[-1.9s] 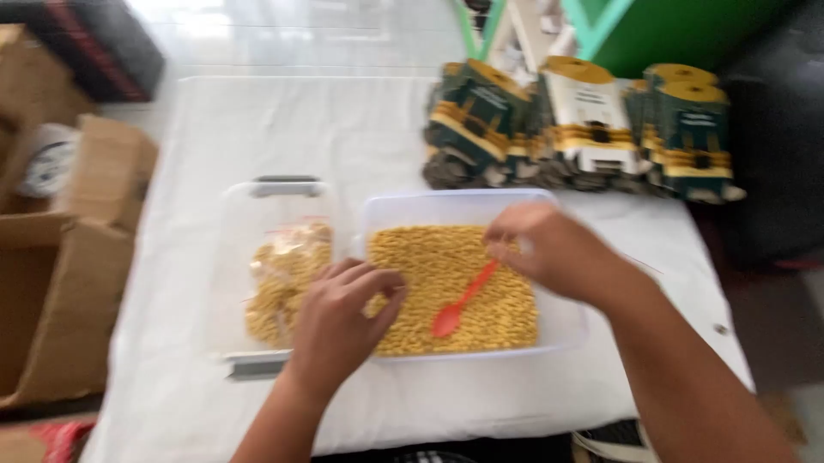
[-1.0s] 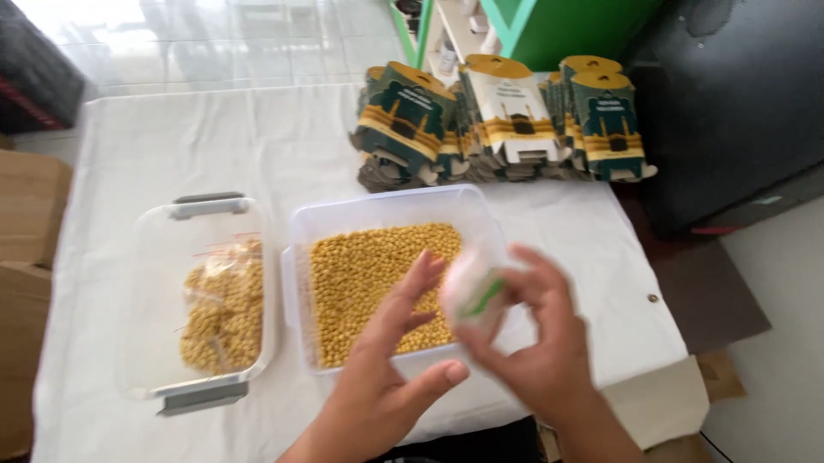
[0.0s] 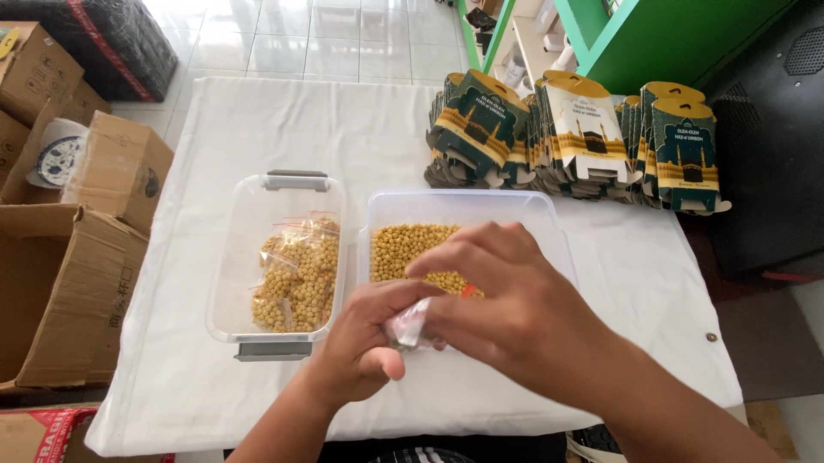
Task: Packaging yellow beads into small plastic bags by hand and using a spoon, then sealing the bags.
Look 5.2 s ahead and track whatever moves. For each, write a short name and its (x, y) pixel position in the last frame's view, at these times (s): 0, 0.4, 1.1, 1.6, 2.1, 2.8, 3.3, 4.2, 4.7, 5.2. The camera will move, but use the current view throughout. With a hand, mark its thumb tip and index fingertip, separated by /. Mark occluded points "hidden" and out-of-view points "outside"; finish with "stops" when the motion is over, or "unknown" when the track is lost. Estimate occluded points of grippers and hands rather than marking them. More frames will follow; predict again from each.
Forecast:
plastic packet with green stripe: (412, 324) (416, 341) (425, 344) (309, 326) (243, 345) (389, 404) (600, 295) (583, 300) stops
stack of small empty zip bags: hidden hidden (436, 324) (427, 302) (306, 399) (303, 377) (327, 380) (307, 384) (320, 365) hidden
small clear zip bag: hidden hidden hidden hidden hidden hidden hidden hidden (343, 390) (438, 234)
left hand: (385, 372)/(451, 313) (370, 354)/(418, 332) (408, 339)/(453, 333) (260, 328)/(310, 275) (226, 329)/(233, 317) (363, 403)/(354, 394) (336, 384)/(330, 379) (304, 393)/(303, 392) (333, 396)/(335, 388) (449, 217)/(438, 223)
right hand: (416, 320)/(432, 326) (430, 344)/(423, 336) (447, 318)/(447, 321) (470, 292)/(471, 276) (323, 390)/(321, 390) (395, 434)/(386, 386) (608, 314)/(619, 299) (326, 389)/(328, 387) (365, 400)/(351, 394) (437, 237)/(446, 224)

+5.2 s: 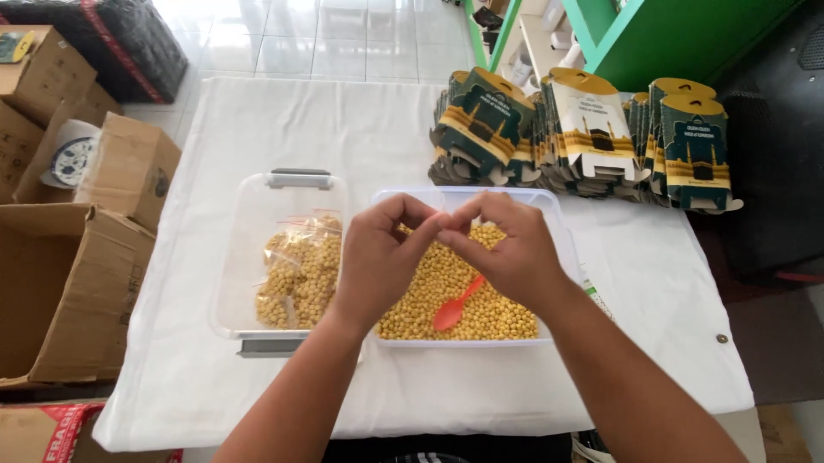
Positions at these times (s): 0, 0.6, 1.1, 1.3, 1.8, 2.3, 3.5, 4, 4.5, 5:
red plastic spoon: (463, 298) (463, 298) (463, 298) (463, 298) (463, 298) (463, 298) (463, 298) (463, 298) (451, 280) (460, 318)
small clear zip bag: (439, 234) (450, 237) (444, 242) (444, 238) (447, 236) (457, 236) (452, 242) (444, 240) (437, 236) (435, 244)
left hand: (451, 217)/(440, 223) (449, 232)/(447, 234) (444, 233)/(441, 236) (444, 241)/(439, 244) (436, 240)/(437, 231) (457, 252)/(465, 211) (461, 257)/(461, 225) (457, 250)/(450, 223) (456, 239)/(444, 217) (461, 252)/(448, 230)
right hand: (439, 238)/(448, 224) (452, 232)/(453, 233) (446, 233)/(447, 242) (442, 238)/(449, 251) (453, 227)/(460, 242) (447, 230)/(462, 247) (451, 235)/(467, 239) (474, 280)/(463, 280) (461, 272)/(456, 276) (472, 311)/(466, 316)

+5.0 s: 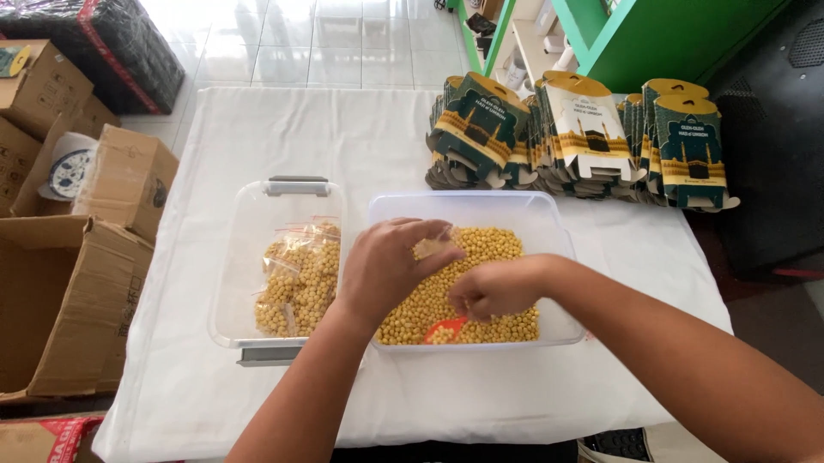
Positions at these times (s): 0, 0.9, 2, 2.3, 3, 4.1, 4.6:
red plastic spoon: (461, 320) (492, 249) (481, 324) (503, 274) (489, 237) (477, 314) (510, 242)
small clear zip bag: (434, 246) (443, 262) (442, 251) (441, 263) stops
left hand: (460, 253)/(447, 232) (461, 277)/(450, 251) (462, 259)/(447, 240) (462, 279)/(442, 255) (455, 280)/(440, 259) (459, 266)/(443, 250) (462, 274)/(443, 253)
right hand: (473, 313)/(467, 318) (500, 242)/(507, 250) (494, 319)/(490, 325) (521, 271)/(510, 282) (514, 235)/(518, 254) (488, 311)/(488, 321) (521, 235)/(518, 250)

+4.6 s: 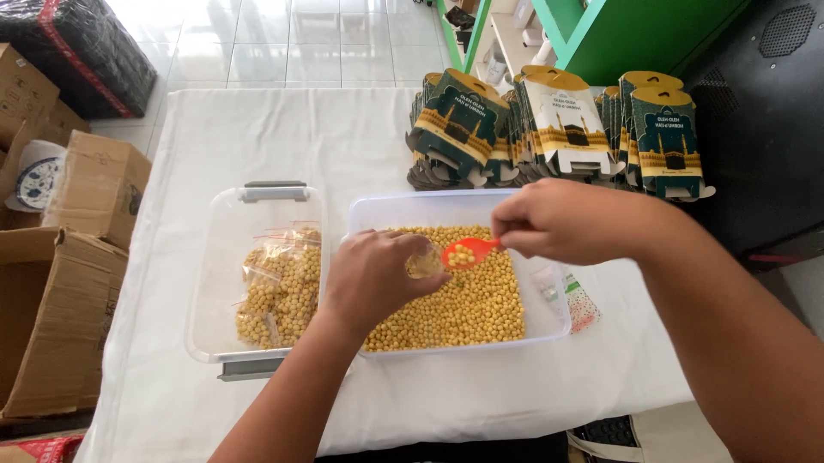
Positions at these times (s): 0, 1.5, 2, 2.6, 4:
red plastic spoon: (492, 244) (448, 315) stops
small clear zip bag: (424, 262) (419, 243) (425, 243) stops
left hand: (446, 277)/(426, 256) (417, 220)/(412, 226) (416, 223)/(415, 223) (415, 222)/(414, 227) (423, 234)/(425, 236)
right hand: (503, 237)/(501, 252) (428, 244)/(436, 246) (438, 225)/(443, 223) (444, 223)/(448, 225) (436, 234)/(439, 236)

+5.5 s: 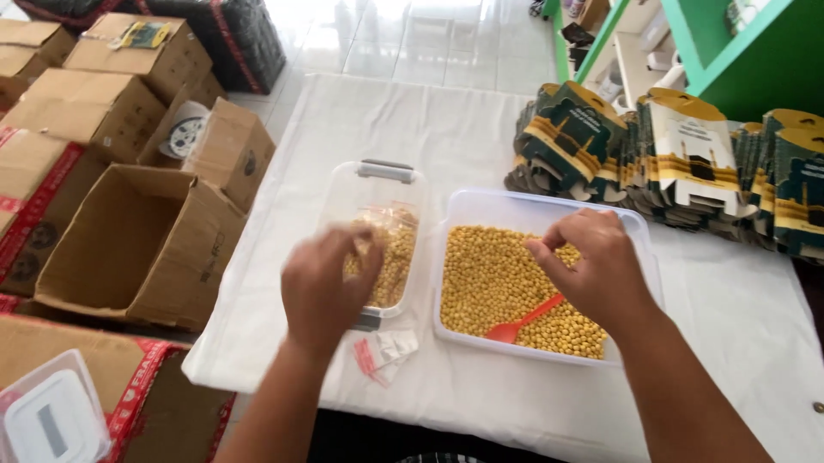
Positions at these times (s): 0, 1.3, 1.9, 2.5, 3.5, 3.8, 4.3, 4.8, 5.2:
small clear zip bag: hidden (441, 329) (544, 263) (538, 256) (547, 261) (544, 260) (545, 255) (550, 249) (555, 254)
left hand: (380, 241)/(373, 234) (432, 358)/(427, 341) (547, 262)/(532, 264) (545, 264)/(538, 239) (548, 260)/(543, 260) (541, 262)/(533, 270) (541, 262)/(532, 269) (549, 266)/(554, 235) (552, 273)/(569, 245)
right hand: (530, 245)/(547, 255) (512, 286)/(516, 291) (521, 275)/(552, 266) (538, 263)/(540, 277) (546, 258)/(546, 271) (540, 258)/(541, 271) (542, 254)/(548, 272) (553, 255)/(556, 273) (547, 257)/(558, 274)

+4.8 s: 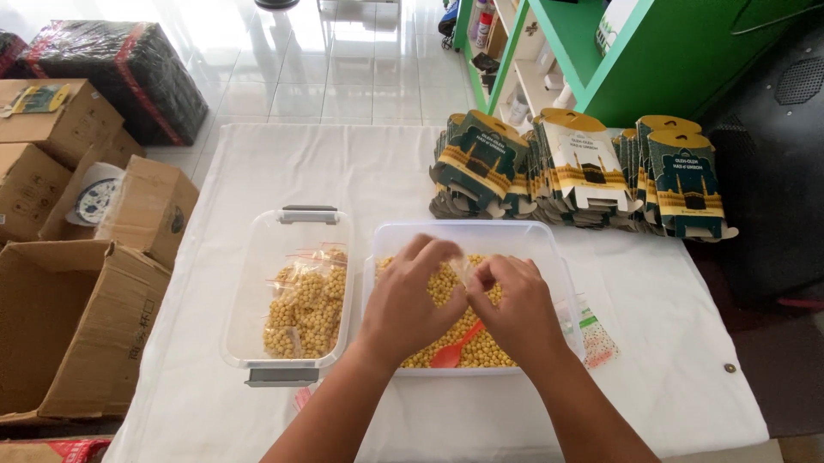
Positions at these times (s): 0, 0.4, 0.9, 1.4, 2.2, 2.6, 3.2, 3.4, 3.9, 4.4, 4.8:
red plastic spoon: (461, 343) (461, 343) (461, 343) (461, 343) (461, 343) (461, 343) (461, 340) (455, 296) (470, 338) (490, 334) (520, 285)
small clear zip bag: (463, 270) (469, 275) (469, 284) (473, 289) (469, 292) (466, 278) (442, 260) (445, 258) (445, 262) (444, 266) (448, 275)
left hand: (463, 288)/(462, 258) (469, 293)/(478, 265) (476, 293)/(480, 265) (471, 301)/(480, 267) (472, 304)/(477, 281) (474, 290)/(474, 262) (460, 275)/(449, 231) (461, 273)/(450, 232) (454, 277)/(455, 243) (456, 280)/(456, 247) (464, 293)/(459, 259)
right hand: (469, 275)/(476, 291) (462, 278)/(476, 293) (468, 276)/(476, 281) (472, 278)/(480, 286) (468, 292)/(482, 280) (494, 267)/(492, 267) (477, 339)/(474, 341) (466, 297)/(470, 301) (487, 331)/(484, 340) (501, 331)/(495, 334) (532, 277)/(527, 290)

